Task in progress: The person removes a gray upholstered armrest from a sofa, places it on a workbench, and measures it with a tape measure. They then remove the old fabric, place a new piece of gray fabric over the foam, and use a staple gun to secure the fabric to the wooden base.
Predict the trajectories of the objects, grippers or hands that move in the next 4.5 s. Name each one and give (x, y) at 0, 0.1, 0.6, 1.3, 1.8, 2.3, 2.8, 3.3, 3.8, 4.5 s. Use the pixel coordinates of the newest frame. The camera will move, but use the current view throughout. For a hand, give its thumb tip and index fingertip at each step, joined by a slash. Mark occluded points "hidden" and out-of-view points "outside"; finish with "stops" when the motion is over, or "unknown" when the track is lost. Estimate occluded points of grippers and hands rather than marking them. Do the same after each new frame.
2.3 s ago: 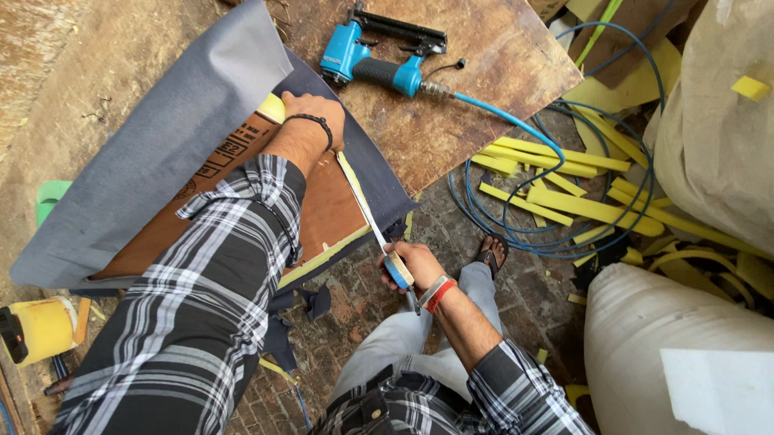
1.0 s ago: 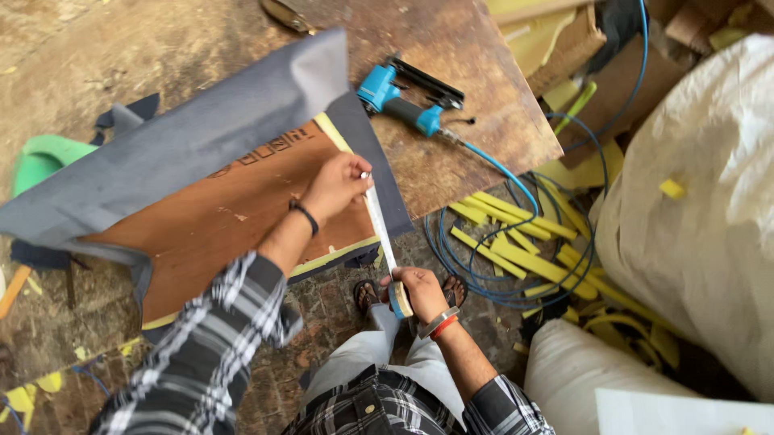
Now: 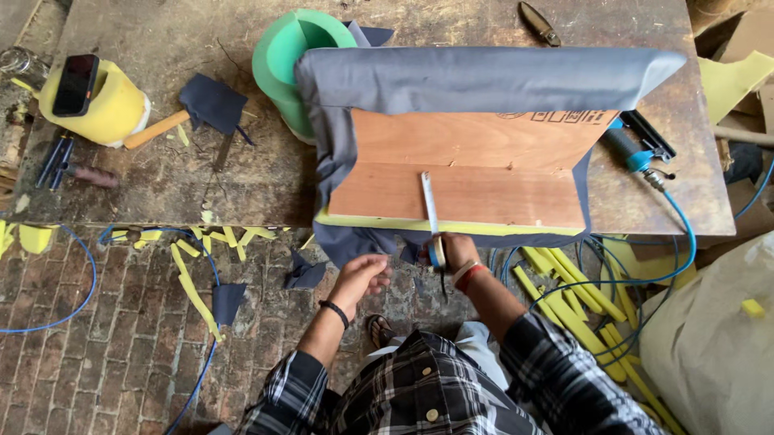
blue tape measure: (437, 251) (435, 242) (436, 248) (365, 220) (278, 180) (218, 149) (189, 129) stops
wooden armrest padded with yellow foam: (460, 157) (460, 157) (460, 157) (460, 157) (460, 157) (460, 157) (464, 168) (463, 172) (468, 197) (460, 207)
gray fabric cover: (472, 82) (472, 82) (472, 82) (472, 82) (472, 82) (472, 82) (480, 100) (475, 121) (441, 145) (468, 124)
left hand: (381, 262)/(386, 260) (362, 265)/(368, 264) (364, 253)/(370, 252) (360, 203)/(371, 206) (299, 177)/(310, 178) (232, 157)/(230, 146) (335, 118)/(322, 72) (324, 139)/(308, 98) (310, 210)/(294, 178) (342, 245)/(319, 186)
right hand: (441, 231)/(429, 236) (440, 220)/(428, 227) (444, 230)/(428, 238) (366, 194)/(354, 219) (299, 162)/(315, 161) (353, 182)/(360, 181) (436, 216)/(442, 215) (476, 227)/(474, 220) (427, 184)/(430, 184) (306, 208)/(312, 195)

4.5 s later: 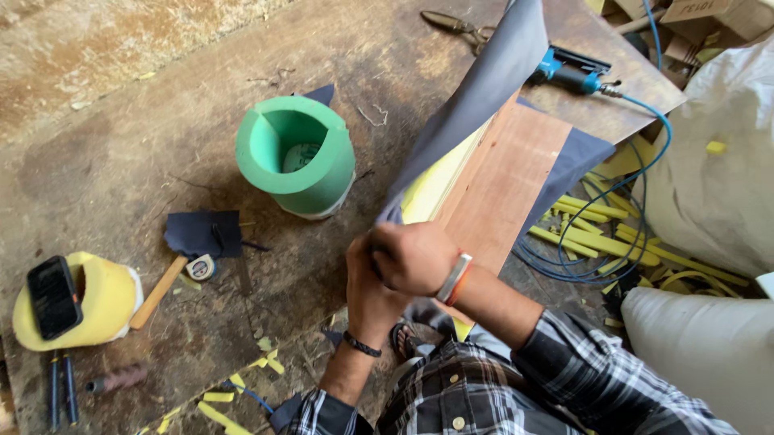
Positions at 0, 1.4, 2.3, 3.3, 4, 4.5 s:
wooden armrest padded with yellow foam: (484, 187) (536, 173) (672, 49) (411, 205) (423, 193) (452, 209)
gray fabric cover: (466, 115) (399, 242) (457, 238) (394, 390) (449, 233) (465, 250)
green foam cylinder container: (296, 155) (296, 155) (296, 155) (296, 155) (296, 155) (222, 136)
left hand: (421, 274)/(377, 234) (311, 252)/(336, 242) (327, 243)/(314, 221) (324, 401)/(309, 409) (325, 229)/(290, 212) (260, 174)/(233, 152)
right hand: (380, 258)/(377, 244) (571, 194)/(574, 133) outside (470, 140)/(481, 117) (475, 180)/(467, 166) (471, 208)/(471, 204)

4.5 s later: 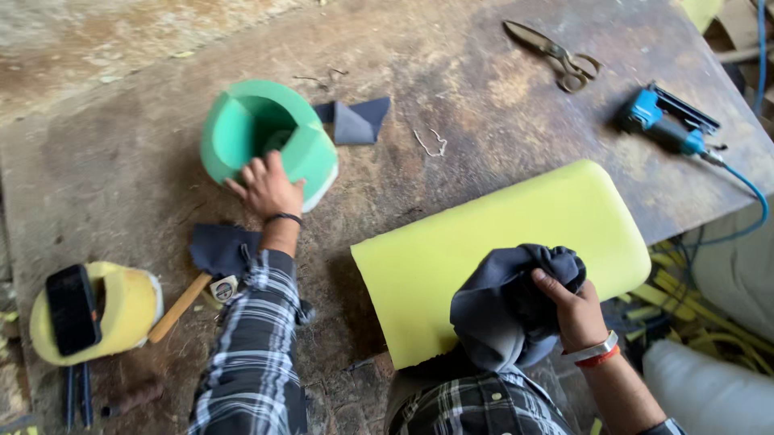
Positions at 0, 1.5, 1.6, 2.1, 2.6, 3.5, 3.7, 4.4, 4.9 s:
gray fabric cover: (514, 302) (601, 425) (592, 422) (638, 375) (570, 380) (514, 309) (517, 302) (548, 384) (534, 321)
left hand: (303, 184)/(277, 157) (546, 396)/(538, 378) (529, 378)/(529, 357) (527, 391)/(501, 376) (412, 368)/(392, 371) (641, 244)/(626, 234) (638, 221)/(621, 213) (675, 350)/(672, 325) (645, 250)/(631, 249)
right hand: (539, 275)/(536, 265) (654, 396)/(662, 394) (648, 405)/(654, 396) (773, 338)/outside (747, 295)/(766, 290) (569, 313)/(571, 308) (575, 347)/(571, 338) (666, 346)/(653, 328) (654, 256)/(668, 252)

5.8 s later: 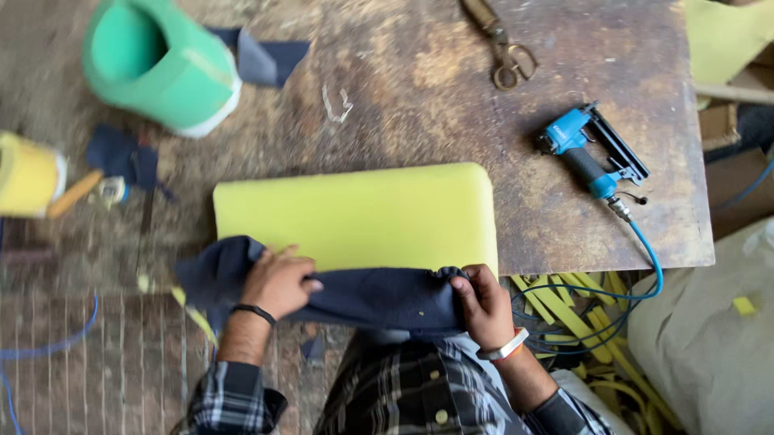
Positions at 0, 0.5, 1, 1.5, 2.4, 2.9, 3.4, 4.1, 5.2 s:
gray fabric cover: (351, 296) (324, 353) (319, 318) (364, 251) (380, 256) stops
left hand: (318, 284)/(314, 271) (223, 333)/(220, 323) (183, 253)/(173, 233) (383, 197)/(379, 169) (465, 170)/(457, 168) (460, 178)/(450, 178) (446, 171)/(446, 163) (460, 202)/(477, 184) (455, 215)/(480, 189)
right hand: (455, 281)/(461, 280) (470, 341)/(462, 342) (533, 259)/(542, 255) (478, 186)/(485, 179) (481, 186)/(481, 191) (481, 189)/(475, 192) (477, 194)/(472, 204) (472, 296)/(469, 293) (478, 296)/(476, 307)

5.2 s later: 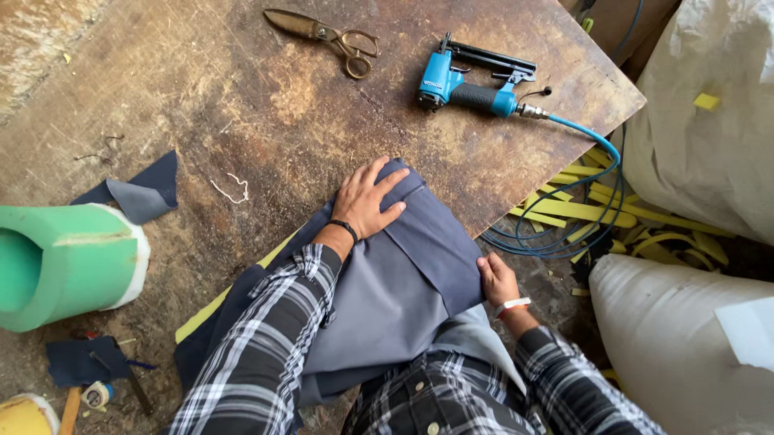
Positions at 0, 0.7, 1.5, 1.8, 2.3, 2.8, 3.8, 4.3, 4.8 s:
gray fabric cover: (363, 284) (335, 289) (338, 277) (332, 276) (337, 271) (336, 277) (315, 270) (313, 271) (319, 268)
left hand: (402, 204)/(406, 168) (320, 224)/(306, 226) (308, 210)/(301, 214) (257, 272)/(246, 272) (203, 291)/(199, 292) (215, 287)/(213, 292) (234, 413)/(227, 410) (245, 311)/(245, 313) (258, 360)/(242, 351)
right hand: (475, 255)/(481, 264) (357, 201)/(357, 165) (322, 224)/(328, 183) (304, 241)/(306, 197) (314, 227)/(313, 188) (260, 288)/(260, 241) (241, 281)/(239, 237) (252, 266)/(252, 231) (250, 278)/(247, 237)

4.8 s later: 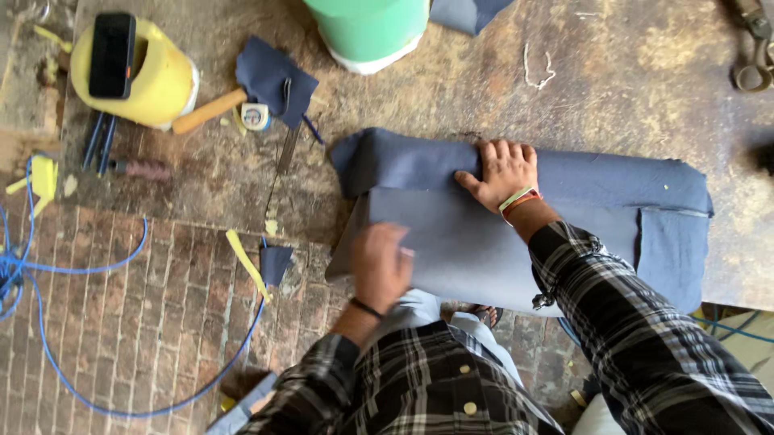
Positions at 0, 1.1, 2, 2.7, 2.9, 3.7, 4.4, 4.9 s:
wooden armrest padded with yellow foam: (526, 224) (526, 224) (526, 224) (526, 224) (526, 224) (483, 261) (477, 266) (475, 271)
gray fabric cover: (520, 224) (498, 226) (480, 226) (539, 235) (541, 252) (528, 263) (531, 273) (523, 277)
left hand: (402, 243)/(396, 224) (598, 295)/(615, 253) (582, 280)/(596, 243) (613, 229)/(646, 216) (622, 216)/(660, 194) (618, 212)/(614, 215) (618, 226)/(600, 234) (589, 222)/(581, 220)
right hand: (457, 175)/(482, 141) (623, 327)/(638, 320) (597, 316)/(604, 311) (661, 273)/(688, 252) (676, 262)/(702, 227) (627, 227)/(614, 224) (607, 219)/(599, 223) (628, 309)/(617, 288)

